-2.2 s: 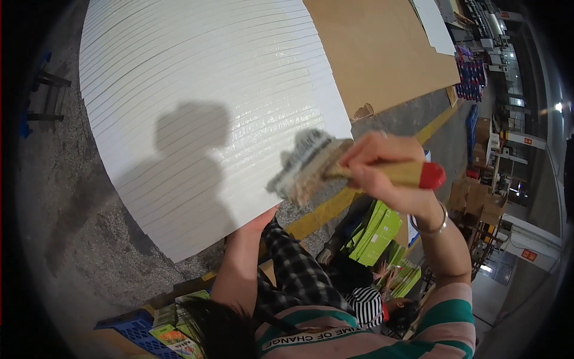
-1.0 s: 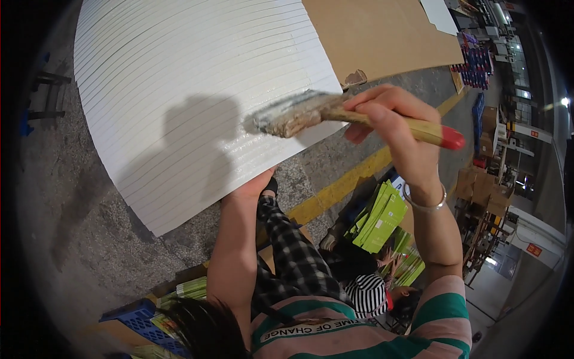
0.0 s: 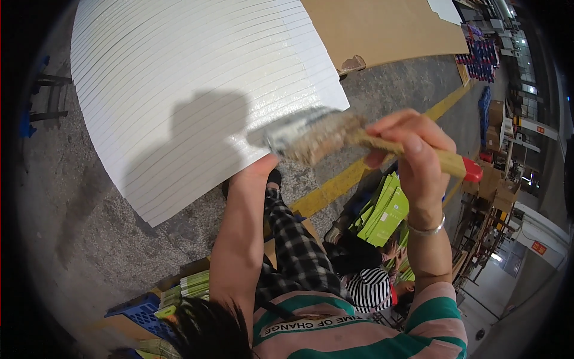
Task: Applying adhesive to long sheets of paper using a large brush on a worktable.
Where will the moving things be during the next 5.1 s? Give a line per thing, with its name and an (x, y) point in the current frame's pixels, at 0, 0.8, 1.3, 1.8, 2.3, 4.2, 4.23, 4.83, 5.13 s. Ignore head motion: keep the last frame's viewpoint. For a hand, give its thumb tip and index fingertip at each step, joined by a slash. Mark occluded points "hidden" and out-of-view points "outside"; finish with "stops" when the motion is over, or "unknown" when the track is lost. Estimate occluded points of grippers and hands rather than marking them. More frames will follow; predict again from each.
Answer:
wide brush with red-tipped wooden handle: (363, 140) (362, 163) (392, 129) (367, 188) (346, 152) (355, 213) (361, 214) (320, 199) (313, 198)
left hand: (226, 111)/(253, 100) (229, 109)/(258, 97) (227, 113)/(256, 99) (225, 117)/(260, 101) (215, 116)/(255, 98) (196, 143)/(218, 126) (190, 147)/(212, 129) stops
right hand: (394, 139)/(382, 146) (392, 163)/(382, 167) (436, 164)/(421, 129) (385, 191)/(386, 152) (346, 152)/(333, 103) (355, 210)/(356, 184) (377, 214)/(375, 193) (341, 221)/(346, 185) (323, 219)/(323, 195)

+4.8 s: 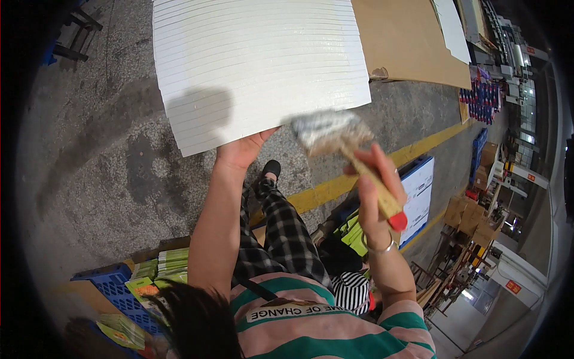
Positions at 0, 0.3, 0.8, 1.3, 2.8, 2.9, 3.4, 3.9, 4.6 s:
wide brush with red-tipped wooden handle: (350, 156) (339, 160) (355, 152) (350, 154) (352, 141) (336, 131) (300, 126) (344, 118) (361, 131)
left hand: (229, 102)/(258, 93) (232, 101)/(258, 94) (225, 98)/(258, 87) (215, 99)/(239, 92) (199, 113)/(216, 96) (201, 108)/(222, 92) (193, 110)/(223, 93) (236, 91)/(269, 85) (255, 87)/(277, 84)
right hand: (363, 177)/(372, 147) (343, 181)/(348, 159) (367, 176)/(371, 151) (356, 165)/(358, 148) (377, 163)/(370, 137) (360, 144)/(350, 131) (316, 140)/(311, 131) (356, 127)/(351, 117) (365, 139)/(369, 133)

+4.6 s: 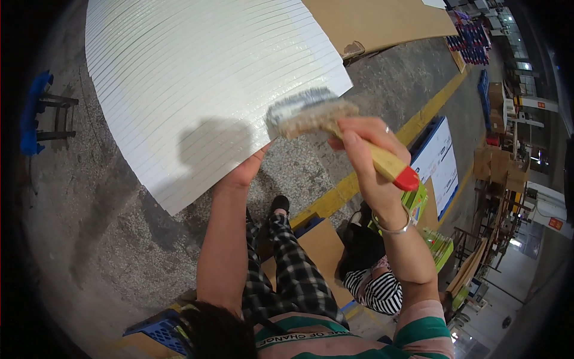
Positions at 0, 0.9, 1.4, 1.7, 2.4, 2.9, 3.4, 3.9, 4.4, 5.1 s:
wide brush with red-tipped wooden handle: (339, 131) (244, 49) (226, 136) (242, 86) (214, 34) outside outside outside (303, 127) (308, 31)
left hand: (218, 121)/(241, 107) (160, 198)/(181, 183) (149, 220)/(168, 214) (143, 209)/(158, 207) (129, 205)/(138, 209) (129, 207)/(135, 210) (127, 207)/(136, 210) (119, 206)/(129, 210) (132, 209)/(140, 213) (148, 231)/(155, 234)
right hand: (347, 140)/(350, 131) (244, 48)/(254, 49) (224, 113)/(235, 116) (236, 84)/(250, 86) (211, 24)/(231, 33) outside outside outside (317, 116)/(315, 123) (322, 27)/(312, 28)

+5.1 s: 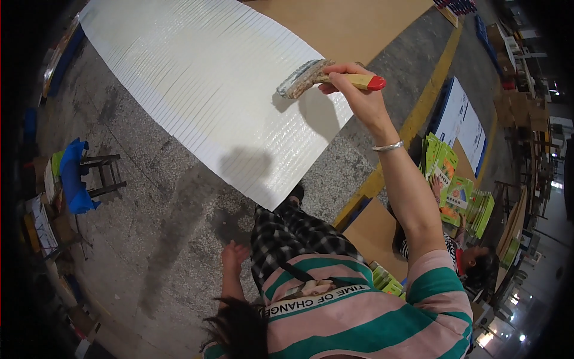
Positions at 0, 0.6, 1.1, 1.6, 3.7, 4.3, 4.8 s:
wide brush with red-tipped wooden handle: (325, 78) (338, 98) (325, 78) (342, 97) (324, 176) (389, 199) (435, 184)
left hand: (231, 240)/(236, 242) (218, 230)/(224, 231) (210, 222)/(215, 223) (208, 215)/(212, 218) (206, 197)/(224, 195) (147, 139)/(149, 131) (420, 200)/(412, 200)
right hand: (333, 75)/(326, 73) (342, 88)/(342, 93) (329, 71)/(330, 79) (349, 88)/(350, 95) (336, 170)/(335, 173) (432, 207)/(401, 200) (447, 193)/(445, 179)

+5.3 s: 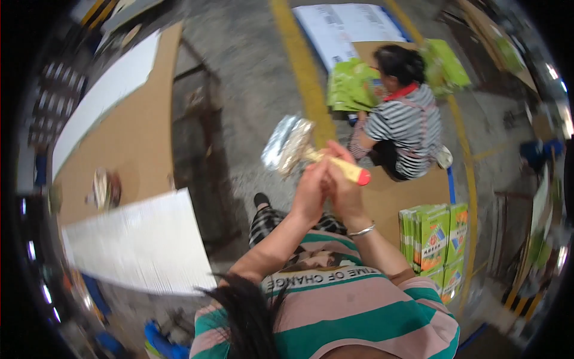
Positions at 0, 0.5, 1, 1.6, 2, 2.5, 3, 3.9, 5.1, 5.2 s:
wide brush with red-tipped wooden handle: (310, 154) (312, 153) (272, 134) (275, 152) (258, 158) (280, 156) (248, 129) (215, 20) (110, 41) (107, 40)
glue pot with handle and crossbar: (105, 189) (105, 189) (105, 189) (105, 189) (105, 189) (105, 189) (105, 189) (105, 189) (128, 185) (124, 180)
left hand: (318, 164)/(327, 167) (316, 144)/(331, 148) (289, 136)/(301, 143) (282, 144)/(288, 150) (266, 156)/(273, 162) (283, 148)/(294, 156) (247, 139)/(272, 146) (132, 167)/(137, 167) (117, 141)/(118, 142) (122, 132)/(122, 134)
right hand: (327, 166)/(329, 145) (319, 154)/(314, 141) (312, 176)/(310, 178) (337, 182)/(329, 179) (312, 186)/(311, 170) (280, 189)/(286, 151) (261, 149)/(256, 131) outside/(218, 3) (103, 21)/(107, 20) (99, 24)/(103, 26)

